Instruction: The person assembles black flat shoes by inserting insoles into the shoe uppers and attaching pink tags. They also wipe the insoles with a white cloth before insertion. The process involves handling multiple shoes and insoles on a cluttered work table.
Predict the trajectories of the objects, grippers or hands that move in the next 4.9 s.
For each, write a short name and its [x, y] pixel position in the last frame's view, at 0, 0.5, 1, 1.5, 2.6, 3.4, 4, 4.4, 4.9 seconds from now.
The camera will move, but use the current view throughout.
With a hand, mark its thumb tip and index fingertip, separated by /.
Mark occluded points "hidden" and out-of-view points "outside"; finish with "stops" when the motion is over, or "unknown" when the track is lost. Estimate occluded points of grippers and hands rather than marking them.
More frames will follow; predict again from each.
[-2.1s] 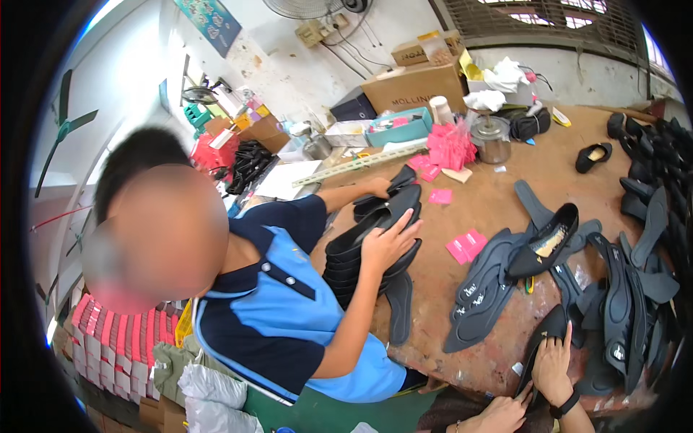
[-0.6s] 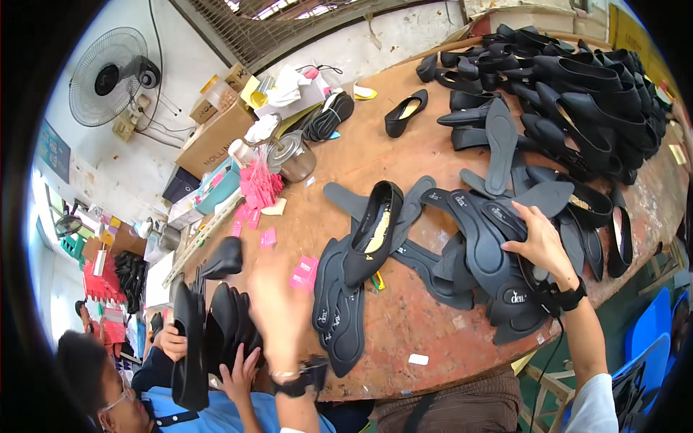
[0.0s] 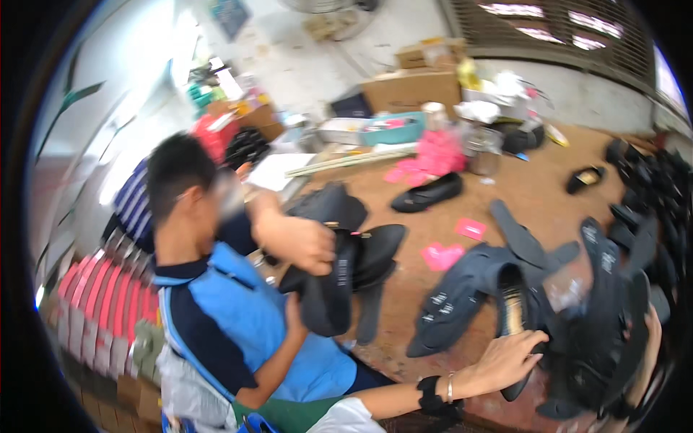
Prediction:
black flat shoe: [514, 325] [511, 366] [511, 366] [497, 376] [472, 383] [487, 369] [502, 362] [497, 356] [493, 351]
dark gray insole: [631, 336] [623, 357] [631, 394] [555, 401] [486, 392] [488, 374] [488, 385] [494, 366] [499, 362]
left hand: [535, 353]/[538, 336] [605, 327]/[614, 283] [505, 324]/[527, 315] [458, 384]/[455, 377] [443, 410]/[435, 362] [460, 408]/[456, 386] [470, 359]/[473, 342] [478, 366]/[479, 348] [472, 417]/[471, 402]
right hand: [646, 316]/[641, 302] [640, 329]/[632, 317] unknown

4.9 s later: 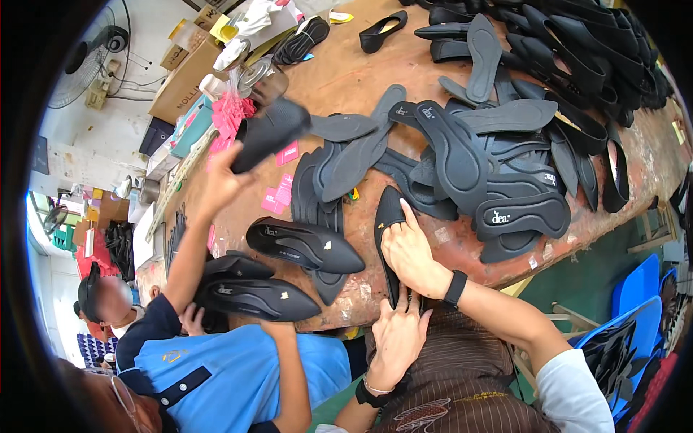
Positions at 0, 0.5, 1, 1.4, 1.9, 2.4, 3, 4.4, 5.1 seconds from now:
black flat shoe: [392, 240] [404, 236] [404, 232] [408, 233] [201, 210] stops
black flat shoe: [382, 31] [382, 31] [382, 31] [382, 31] [382, 31] [382, 31] [382, 31] [335, 94] [342, 194]
black flat shoe: hidden hidden hidden hidden hidden hidden hidden [398, 77] [404, 102]
left hand: [427, 312]/[414, 299] [429, 313]/[419, 305] [430, 312]/[420, 307] [430, 307]/[419, 287] [273, 272]/[230, 244] [291, 276]/[290, 267] [243, 142]/[231, 126] [335, 139]/[324, 135] [395, 409]/[393, 398]
right hand: [397, 253]/[398, 237] [399, 264]/[397, 237] [398, 249]/[397, 224] [398, 241]/[398, 235] [467, 229]/[464, 188] [498, 213]/[504, 152] [487, 24]/[482, 8] [430, 86]/[424, 83] [560, 90]/[565, 60]

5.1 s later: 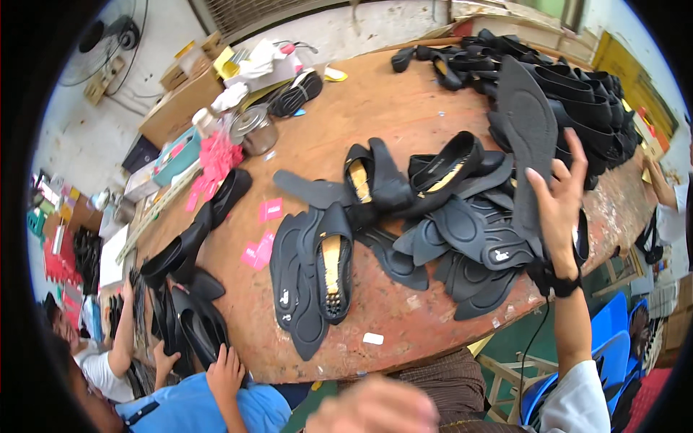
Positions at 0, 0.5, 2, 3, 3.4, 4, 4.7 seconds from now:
black flat shoe: [335, 265] [335, 265] [362, 336] [371, 313] [366, 305] stops
dark gray insole: [528, 146] [521, 309] [386, 343] [387, 302] [385, 322] [383, 314] [381, 304]
left hand: outside [372, 399]/[355, 389] [363, 385]/[296, 355] [405, 366]/[387, 344] [398, 376]/[392, 358] [404, 376]/[395, 355] [404, 375]/[396, 360]
right hand: [531, 177]/[540, 150] [538, 311]/[521, 311] [356, 372]/[347, 363] [391, 278]/[392, 268] [393, 341]/[372, 321] [383, 326]/[378, 296] [379, 327]/[376, 301]

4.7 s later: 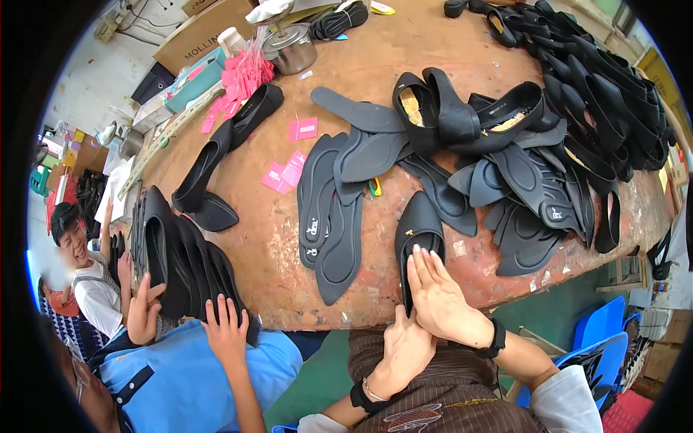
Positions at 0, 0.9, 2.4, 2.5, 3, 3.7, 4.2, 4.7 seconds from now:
black flat shoe: [418, 244] [198, 158] hidden hidden hidden hidden hidden hidden
black flat shoe: [414, 111] [414, 111] [418, 103] [434, 153] [390, 291] [406, 284] [403, 277] [422, 246]
dark gray insole: hidden hidden [504, 200] [516, 196] [462, 274] [418, 290] [412, 275] [430, 287]
left hand: [433, 331]/[426, 313] [237, 250]/[220, 230] [417, 138]/[403, 127] [424, 205]/[409, 195] [382, 325]/[353, 298] [387, 334]/[338, 293] [382, 315]/[356, 297] [424, 332]/[418, 319]
right hand: [416, 273]/[417, 243] [422, 190]/[429, 161] [530, 202]/[490, 192] [541, 197]/[500, 188] [427, 309]/[411, 295] [378, 326]/[358, 314] [398, 306]/[383, 295] [433, 315]/[426, 299]

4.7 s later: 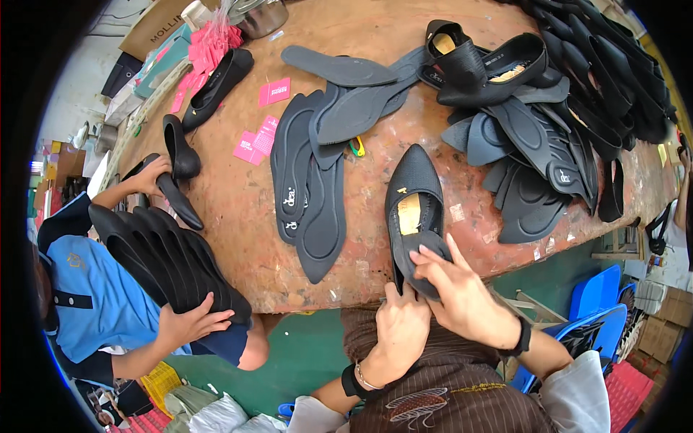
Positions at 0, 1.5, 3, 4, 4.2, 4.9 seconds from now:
black flat shoe: [415, 211] [418, 201] [151, 175] stops
black flat shoe: [455, 56] [455, 56] [416, 66] [381, 131] [381, 131] [359, 187]
dark gray insole: [357, 111] [357, 111] [423, 153] [465, 199] [465, 198] [506, 222]
dark gray insole: hidden hidden hidden [417, 137] [372, 124] [320, 132]
left hand: [421, 307]/[414, 293] [430, 289]/[417, 265] [393, 158]/[370, 131] [435, 115]/[430, 108] [365, 111]/[385, 112] [374, 255]/[359, 238]
right hand: [430, 289]/[422, 271] [407, 200]/[410, 193] [426, 154]/[400, 114] [466, 204]/[423, 180] [472, 217]/[431, 192] [499, 230]/[476, 181]

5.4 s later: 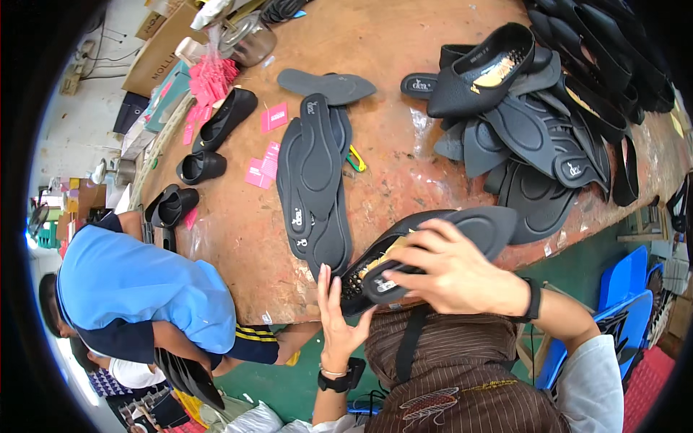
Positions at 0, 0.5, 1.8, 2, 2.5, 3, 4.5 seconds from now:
black flat shoe: [384, 260] [396, 256] [417, 222] [411, 225] [414, 220] [409, 215] hidden
dark gray insole: [444, 251] [411, 260] [434, 268] [427, 261] [417, 228] hidden hidden
dark gray insole: hidden hidden hidden hidden hidden [336, 247] [507, 221]
left hand: [374, 305]/[337, 277] [393, 312]/[307, 291] [443, 319]/[435, 309] [451, 311]/[435, 285] [448, 313]/[435, 297] [448, 308]/[434, 289] [248, 163]/[254, 112]
right hand: [417, 296]/[397, 272] [379, 300]/[367, 286] [432, 289]/[417, 267] [420, 242]/[404, 217] [424, 251]/[413, 216] [412, 232]/[406, 203] [507, 209]/[480, 182]

